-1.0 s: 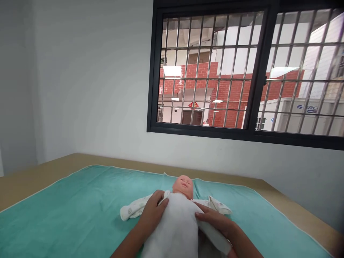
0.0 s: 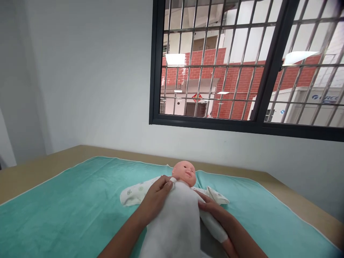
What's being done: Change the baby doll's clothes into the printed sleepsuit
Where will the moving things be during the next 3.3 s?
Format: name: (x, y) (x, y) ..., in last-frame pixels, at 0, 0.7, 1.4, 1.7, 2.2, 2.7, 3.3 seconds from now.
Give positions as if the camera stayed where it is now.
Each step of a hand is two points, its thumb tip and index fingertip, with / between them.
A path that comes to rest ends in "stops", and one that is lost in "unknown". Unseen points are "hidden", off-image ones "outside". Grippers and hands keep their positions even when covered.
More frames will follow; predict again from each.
baby doll: (177, 215) (176, 221) (186, 219) (189, 218) (191, 210) (225, 226) (197, 201)
printed sleepsuit top: (148, 189) (150, 206) (163, 202) (163, 197) (162, 201) (183, 208) (211, 218)
left hand: (172, 181)/(170, 191) (166, 195)/(161, 202) (170, 235)/(173, 241) (177, 210)/(180, 215) (213, 241)/(215, 226) (202, 203)/(204, 200) (203, 206)/(211, 201)
right hand: (196, 203)/(187, 191) (192, 210)/(183, 199) unknown

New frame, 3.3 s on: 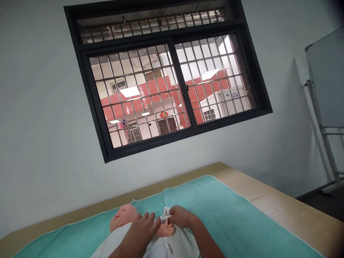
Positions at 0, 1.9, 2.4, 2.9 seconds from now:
baby doll: (121, 235) (115, 217) stops
printed sleepsuit top: (164, 240) (144, 223) (130, 232) (119, 234)
left hand: (148, 233)/(158, 222) (133, 213)/(139, 213) (117, 220)/(122, 220) (107, 250)/(112, 238)

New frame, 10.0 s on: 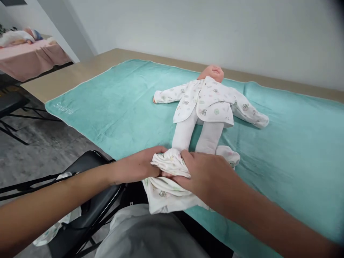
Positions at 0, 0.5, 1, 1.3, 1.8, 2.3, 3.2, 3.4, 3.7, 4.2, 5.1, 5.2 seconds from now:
printed sleepsuit pants: (175, 181) (183, 164) (192, 156) (205, 168) (184, 161) (184, 164) (188, 168) (191, 170) (197, 173) (213, 160) (226, 154) (228, 154)
left hand: (166, 173)/(173, 161) (167, 155)/(166, 143) (167, 134)/(173, 124) (201, 166)/(218, 140) (179, 144)/(185, 150) (176, 143)/(177, 140) (176, 138)/(178, 142) (177, 142)/(186, 146) (179, 140)/(194, 143) (189, 142)/(207, 137) (226, 140)/(216, 143) (233, 134)/(219, 148)
right hand: (173, 174)/(186, 167) (191, 167)/(193, 163) (197, 155)/(197, 140) (213, 173)/(216, 166) (201, 180)/(203, 171) (192, 167)/(199, 165) (199, 182)/(226, 181) (203, 191)/(221, 180) (218, 210)/(230, 193) (233, 137)/(208, 137) (244, 133)/(229, 132) (236, 136)/(225, 133)

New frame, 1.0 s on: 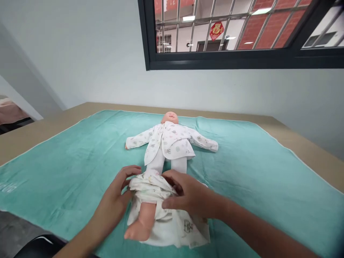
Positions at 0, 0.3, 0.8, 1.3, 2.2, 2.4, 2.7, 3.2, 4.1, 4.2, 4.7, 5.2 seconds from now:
printed sleepsuit pants: (161, 204) (177, 213) (155, 213) (155, 218) (158, 222) (162, 222) (170, 222) (177, 204) (185, 193) (186, 193) (179, 193) (194, 195)
left hand: (135, 187)/(140, 174) (173, 211)/(179, 179) (147, 195)/(152, 201) (144, 195)/(143, 193) (145, 188)/(147, 192) (148, 191)/(156, 193) (148, 188)/(163, 187) (156, 190)/(169, 180) (179, 182)/(178, 183) (180, 178)/(179, 189) (175, 163)/(184, 162) (192, 211)/(195, 184)
right hand: (163, 203)/(163, 184) (186, 214)/(186, 204) (175, 230)/(175, 217) (164, 216)/(170, 212) (170, 235)/(191, 223) (174, 247)/(189, 223) outside/(201, 233) (181, 179)/(168, 181) (192, 170)/(184, 170) (189, 173)/(182, 172) (199, 204)/(182, 194) (204, 182)/(195, 188)

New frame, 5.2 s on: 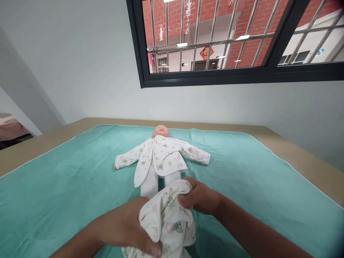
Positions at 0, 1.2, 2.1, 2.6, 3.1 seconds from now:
printed sleepsuit pants: (168, 219) (153, 226) (167, 224) (155, 226) (169, 223)
left hand: (159, 239)/(173, 205) (153, 205)/(161, 207) outside/(175, 205) (156, 207)/(170, 197) unknown
right hand: (179, 202)/(173, 209) (165, 255)/(154, 235) (165, 224)/(158, 213) unknown

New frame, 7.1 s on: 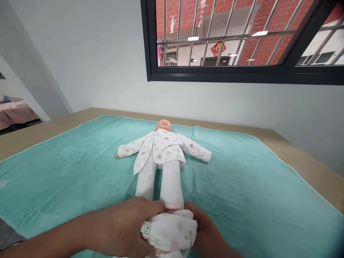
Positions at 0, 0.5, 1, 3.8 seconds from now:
printed sleepsuit pants: (169, 234) (168, 223) (168, 208) (176, 176)
left hand: outside/(168, 230) (154, 247)/(164, 232) (153, 196)/(163, 190) (152, 171)/(159, 164)
right hand: (173, 236)/(174, 225) (174, 223)/(178, 222) unknown

